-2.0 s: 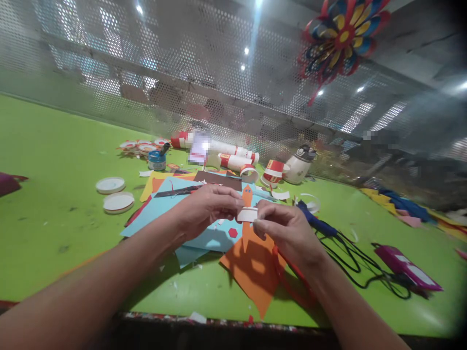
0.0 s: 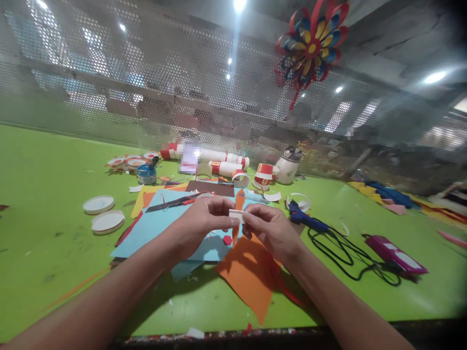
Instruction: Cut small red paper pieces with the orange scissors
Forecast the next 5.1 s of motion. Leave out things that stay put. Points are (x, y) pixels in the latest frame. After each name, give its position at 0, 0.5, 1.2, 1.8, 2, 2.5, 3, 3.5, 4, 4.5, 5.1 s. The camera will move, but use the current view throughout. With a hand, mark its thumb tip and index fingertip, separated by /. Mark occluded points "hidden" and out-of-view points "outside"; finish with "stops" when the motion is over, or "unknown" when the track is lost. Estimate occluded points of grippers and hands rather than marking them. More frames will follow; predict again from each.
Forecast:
left hand: (243, 223)/(242, 219) (242, 218)/(231, 222) (240, 220)/(230, 223) (239, 225)/(234, 226) (242, 226)/(234, 230) (237, 217)/(229, 223) (241, 223)/(236, 225) (238, 217)/(232, 219) (231, 208)/(231, 214) (238, 214)/(231, 223) (229, 202)/(236, 207)
right hand: (245, 216)/(245, 222) (242, 216)/(241, 223) (240, 215)/(239, 221) (244, 214)/(244, 222) (243, 214)/(244, 221) (243, 212)/(239, 220) (243, 214)/(241, 221) (241, 216)/(239, 225) (237, 223)/(238, 231) (242, 215)/(240, 224) (242, 216)/(244, 222)

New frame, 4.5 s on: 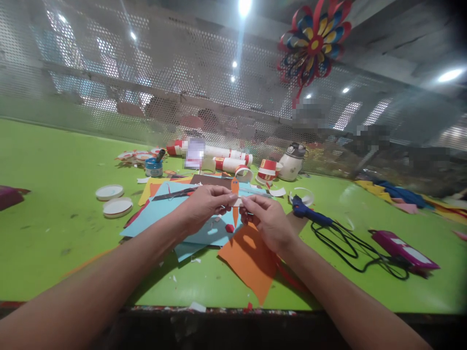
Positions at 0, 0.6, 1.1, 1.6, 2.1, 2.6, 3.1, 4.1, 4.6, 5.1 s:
left hand: (240, 198)/(233, 207) (231, 186)/(238, 192) (225, 183)/(224, 189) (231, 185)/(229, 187) (230, 188)/(229, 190) (228, 182)/(227, 194) (234, 191)/(230, 195) (246, 195)/(237, 204) (242, 203)/(228, 206) (221, 186)/(226, 190)

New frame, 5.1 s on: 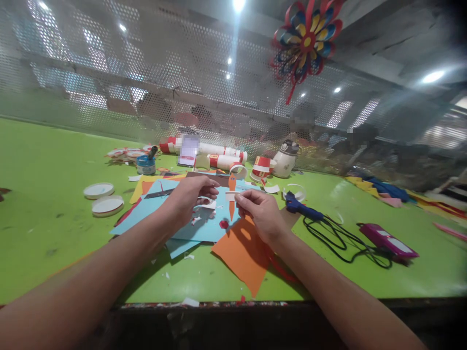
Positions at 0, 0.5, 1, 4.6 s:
left hand: (215, 182)/(219, 186) (225, 186)/(219, 190) (210, 165)/(198, 185) (97, 194)/(89, 197)

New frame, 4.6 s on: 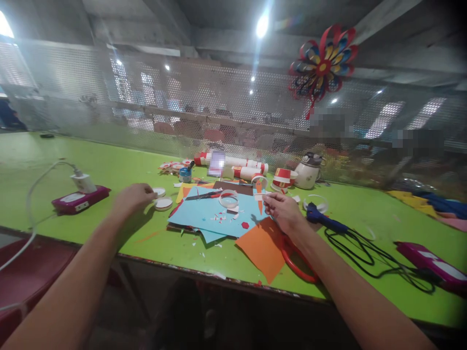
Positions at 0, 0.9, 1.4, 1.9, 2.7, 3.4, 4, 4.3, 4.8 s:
orange paper figure with white strip: hidden (250, 202) (228, 192) (164, 172) (155, 193) hidden hidden hidden hidden
white round paper lid: (158, 193) (158, 193) (158, 193) (158, 193) (158, 193) (160, 193) (167, 171) (167, 179) (172, 188)
left hand: (159, 194)/(154, 197) (249, 203)/(247, 210) (226, 191)/(224, 195) (160, 173)/(159, 175) (155, 183)/(153, 181) (162, 188)/(161, 186) (164, 166)/(175, 168) (176, 180)/(174, 176) (177, 190)/(170, 180)

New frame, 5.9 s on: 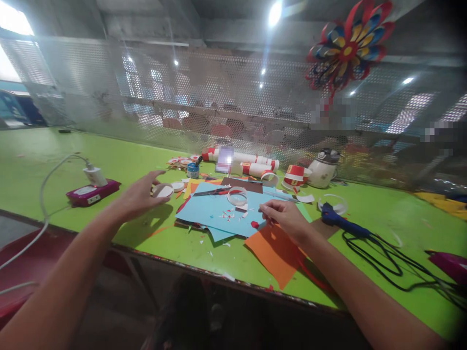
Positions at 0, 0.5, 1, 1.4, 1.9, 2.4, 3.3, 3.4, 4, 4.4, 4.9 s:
white round paper lid: (163, 193) (199, 190) (159, 192) (163, 194) stops
white paper cup ring: (236, 197) (236, 197) (236, 197) (236, 197) (236, 197) (239, 196) (261, 196) (261, 195) hidden hidden hidden
red and white paper cup piece: (242, 207) (242, 207) (242, 207) (242, 207) (242, 207) (242, 207) (243, 208) (243, 203) (247, 195) (253, 189) (254, 187)
left hand: (175, 198)/(168, 173) (192, 190)/(203, 172) (167, 196)/(165, 182) (183, 172)/(177, 166) (223, 168)/(221, 173) (221, 176)/(222, 181) (245, 206)/(241, 207) (246, 203)/(241, 204) (246, 195)/(248, 193) (257, 186)/(254, 187) (256, 188)/(251, 191)
right hand: (259, 206)/(256, 207) (259, 205)/(256, 205) (258, 206)/(255, 206) (261, 204)/(258, 202) (267, 200)/(265, 197) (244, 204)/(242, 198) (263, 195)/(262, 189) (262, 194)/(261, 189) (250, 195)/(246, 194) (255, 189)/(252, 187) (256, 187)/(253, 186)

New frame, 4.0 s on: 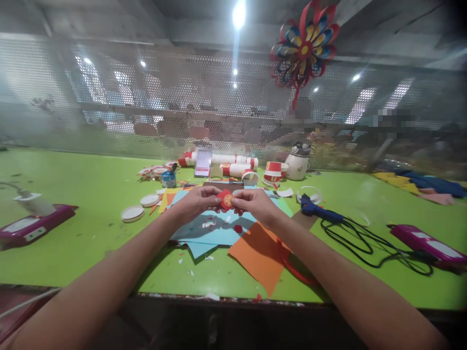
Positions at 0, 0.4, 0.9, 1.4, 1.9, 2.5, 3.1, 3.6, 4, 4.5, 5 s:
red and white paper cup piece: (226, 200) (232, 193) (233, 191) (232, 196) (235, 192) (233, 193) (233, 193) (235, 192) (233, 192) (230, 192) (229, 190)
left hand: (223, 201)/(225, 199) (234, 191)/(231, 192) (232, 193)/(229, 196) (232, 193)/(230, 198) (221, 189)/(219, 185) (228, 188)/(227, 195) (227, 191)/(227, 199) (218, 193)/(225, 190) (227, 186)/(230, 196) (230, 192)/(230, 191) (231, 193)/(234, 188)
right hand: (228, 201)/(225, 199) (233, 194)/(231, 191) (234, 191)/(232, 190) (234, 192)/(232, 190) (236, 190)/(234, 187) (234, 193)/(234, 190) (234, 193)/(233, 191) (236, 191)/(235, 187) (235, 192)/(233, 188) (231, 194)/(229, 190) (231, 194)/(229, 190)

